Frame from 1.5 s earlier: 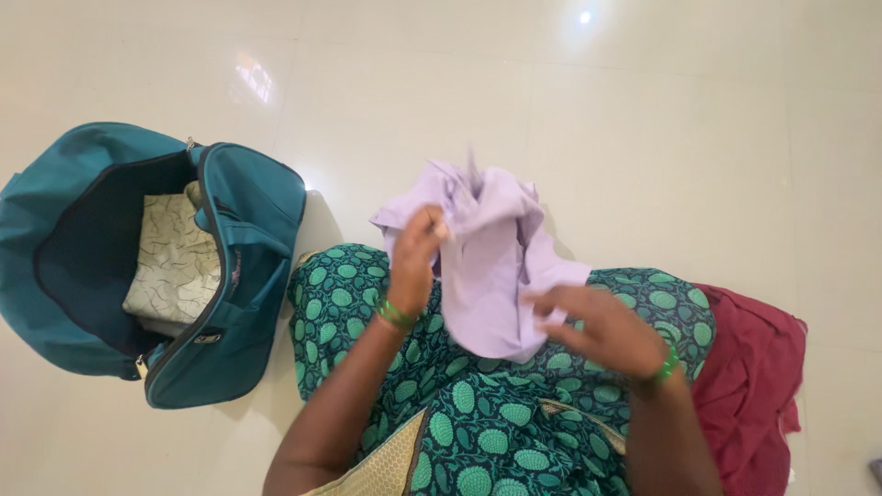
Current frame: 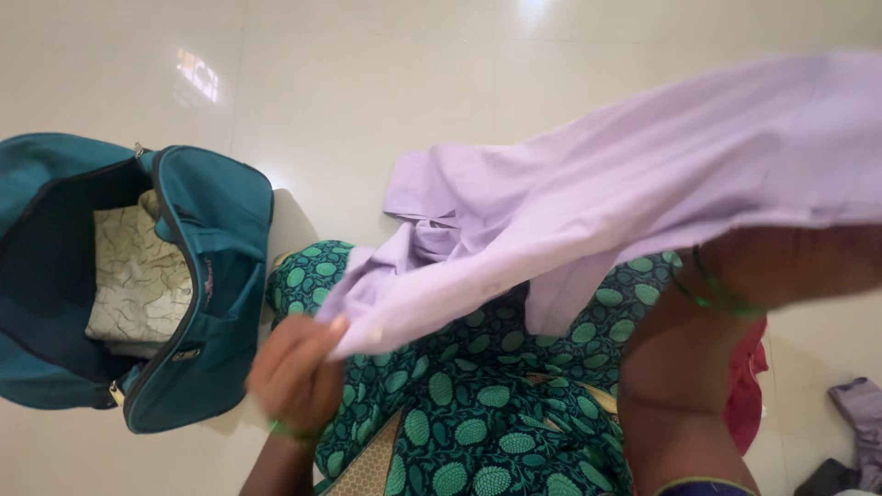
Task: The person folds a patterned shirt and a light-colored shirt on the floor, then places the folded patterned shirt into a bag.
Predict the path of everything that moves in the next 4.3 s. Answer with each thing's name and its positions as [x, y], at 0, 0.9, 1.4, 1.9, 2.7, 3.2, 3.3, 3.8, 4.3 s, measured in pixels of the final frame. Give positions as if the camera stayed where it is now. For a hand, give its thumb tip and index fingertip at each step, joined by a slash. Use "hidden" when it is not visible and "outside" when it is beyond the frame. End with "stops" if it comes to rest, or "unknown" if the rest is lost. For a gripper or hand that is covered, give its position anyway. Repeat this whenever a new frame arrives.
lavender button-up shirt: [579, 214] [445, 203] [441, 196] stops
left hand: [338, 328]/[337, 318] [405, 282]/[397, 286] [405, 208]/[384, 206] [405, 218]/[401, 213] [426, 217]/[422, 212] stops
right hand: [720, 81]/[808, 65] [456, 273]/[462, 264] [413, 220]/[424, 207] [436, 209]/[437, 207] [432, 207]/[434, 206] [431, 214]/[433, 214] stops

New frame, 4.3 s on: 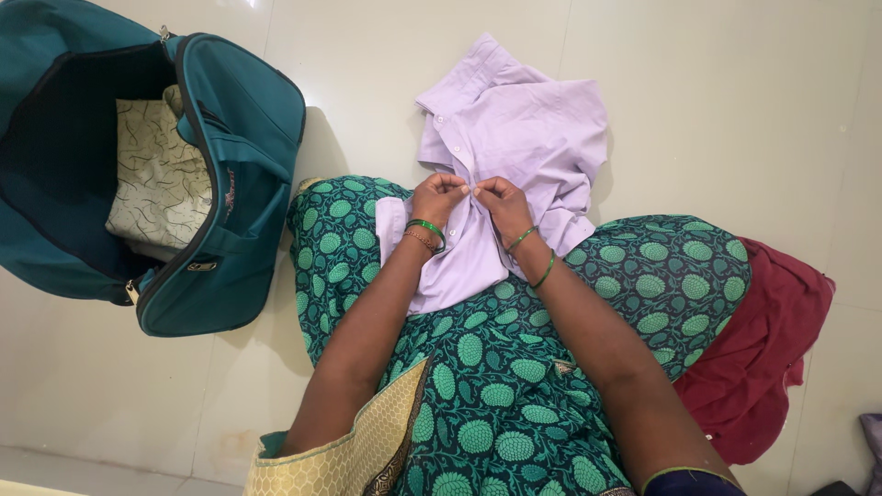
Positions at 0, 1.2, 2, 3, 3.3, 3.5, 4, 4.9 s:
left hand: [467, 189]/[461, 184] [465, 193]/[465, 186] [464, 187]/[458, 179] [463, 185]/[458, 178] [453, 189]/[451, 176] [437, 215]/[436, 203] [447, 244]/[437, 235] [453, 228]/[447, 219]
right hand: [476, 192]/[476, 190] [469, 197]/[472, 194] [466, 194]/[473, 191] [471, 190]/[473, 189] [494, 194]/[489, 193] [489, 234]/[492, 223] [477, 254]/[485, 242] [493, 231]/[495, 228]

